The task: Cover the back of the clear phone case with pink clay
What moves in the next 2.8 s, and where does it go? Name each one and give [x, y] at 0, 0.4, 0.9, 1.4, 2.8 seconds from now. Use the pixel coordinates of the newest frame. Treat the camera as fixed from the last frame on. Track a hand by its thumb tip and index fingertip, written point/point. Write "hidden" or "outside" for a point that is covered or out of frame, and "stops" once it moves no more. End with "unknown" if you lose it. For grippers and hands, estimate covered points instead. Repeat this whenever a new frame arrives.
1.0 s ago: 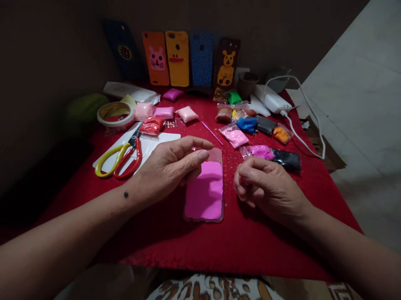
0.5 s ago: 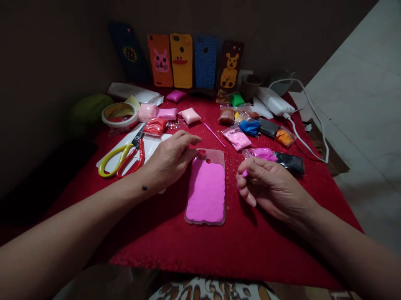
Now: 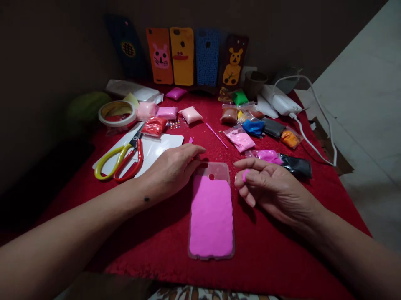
clear phone case with pink clay: [211, 210] [216, 216] stops
small piece of pink clay: [245, 175] [241, 173] [241, 178] [242, 177] [220, 175]
left hand: [202, 159]/[206, 154] [203, 158]/[207, 159] [200, 159]/[203, 163] stops
right hand: [241, 174]/[237, 167] [239, 170]/[234, 171] [237, 181]/[233, 174] [240, 171]/[238, 169] [225, 173]/[217, 174]

